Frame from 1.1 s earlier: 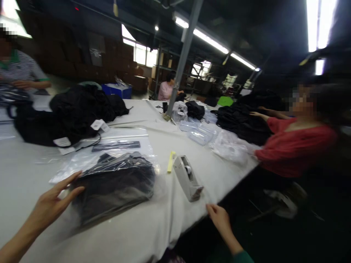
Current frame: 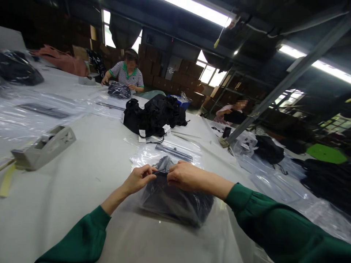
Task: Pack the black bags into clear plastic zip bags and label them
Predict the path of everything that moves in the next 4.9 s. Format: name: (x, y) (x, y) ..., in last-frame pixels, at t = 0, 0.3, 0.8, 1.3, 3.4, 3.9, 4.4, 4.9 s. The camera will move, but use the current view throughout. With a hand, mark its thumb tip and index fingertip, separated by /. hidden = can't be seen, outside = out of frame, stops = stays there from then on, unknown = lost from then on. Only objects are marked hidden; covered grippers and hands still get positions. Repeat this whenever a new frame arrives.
black bag packed in clear plastic: (177, 196) (175, 196) (176, 195) (174, 193) (173, 220) (197, 225) (199, 257) (199, 257)
yellow label backing strip: (226, 199) (226, 199) (226, 199) (226, 199) hidden (210, 213) (216, 226) outside
left hand: (155, 176)/(149, 177) (157, 177)/(155, 172) (160, 179)/(159, 176) (156, 172)/(157, 168) (166, 225)/(177, 202) (210, 194)/(202, 192) (223, 207)/(221, 200) (231, 238)/(268, 259)
right hand: (170, 183)/(172, 184) (166, 177)/(171, 178) (168, 176)/(164, 167) (172, 180)/(169, 169) unknown

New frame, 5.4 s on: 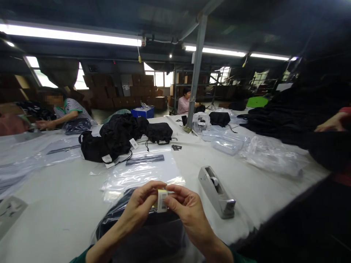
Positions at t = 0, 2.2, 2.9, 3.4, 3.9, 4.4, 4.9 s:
black bag packed in clear plastic: (140, 230) (140, 230) (140, 230) (133, 205) (146, 211) stops
white barcode sticker: (163, 202) hidden (165, 176) (154, 185) (147, 179) (145, 188) (147, 187)

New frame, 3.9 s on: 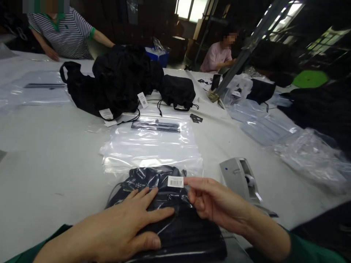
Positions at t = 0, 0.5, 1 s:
white barcode sticker: (175, 182) (165, 184) (168, 183)
left hand: (156, 241)/(168, 207) (157, 239)/(173, 207) (157, 228)/(171, 186)
right hand: (187, 180)/(188, 187) (173, 181)/(173, 184) (173, 182)/(175, 188)

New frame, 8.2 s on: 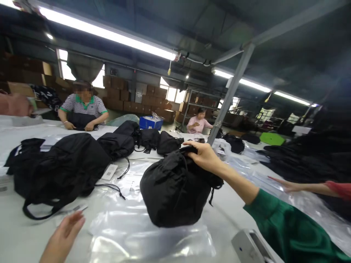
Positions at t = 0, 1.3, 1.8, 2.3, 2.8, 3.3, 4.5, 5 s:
black drawstring bag: (177, 188) outside outside outside outside outside outside outside

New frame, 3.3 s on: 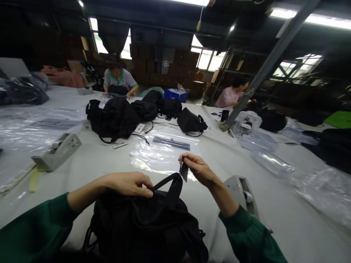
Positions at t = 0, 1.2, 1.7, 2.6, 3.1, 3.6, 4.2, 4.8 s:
black drawstring bag: (147, 226) (158, 210) (160, 212) (164, 215) (161, 203) (159, 201) (171, 181) (171, 181)
left hand: (153, 194)/(153, 198) (125, 209)/(120, 204) unknown
right hand: (184, 160)/(180, 161) (173, 194)/(169, 194) unknown

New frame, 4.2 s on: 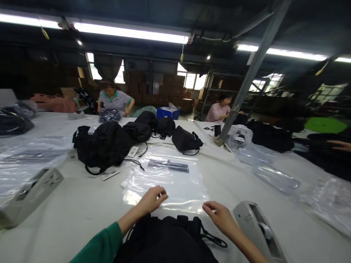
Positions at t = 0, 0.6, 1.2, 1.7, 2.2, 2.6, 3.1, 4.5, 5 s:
clear plastic zip bag: (166, 183) (166, 181) (168, 180) (169, 180) (169, 181) (168, 180) (170, 176) (167, 191) (165, 188)
left hand: (165, 197)/(165, 196) (159, 188)/(158, 182) (162, 185)/(163, 187) (165, 184)/(162, 184) (161, 181)/(157, 180) (134, 172)/(135, 172) (135, 190)/(135, 187) (138, 198)/(136, 196) (143, 199)/(141, 204)
right hand: (203, 204)/(203, 209) (178, 189)/(180, 188) (179, 180)/(181, 181) (182, 175)/(183, 179) (188, 184)/(184, 181) (204, 190)/(205, 191) (207, 188)/(212, 194) (199, 220)/(200, 225) (192, 209)/(198, 223)

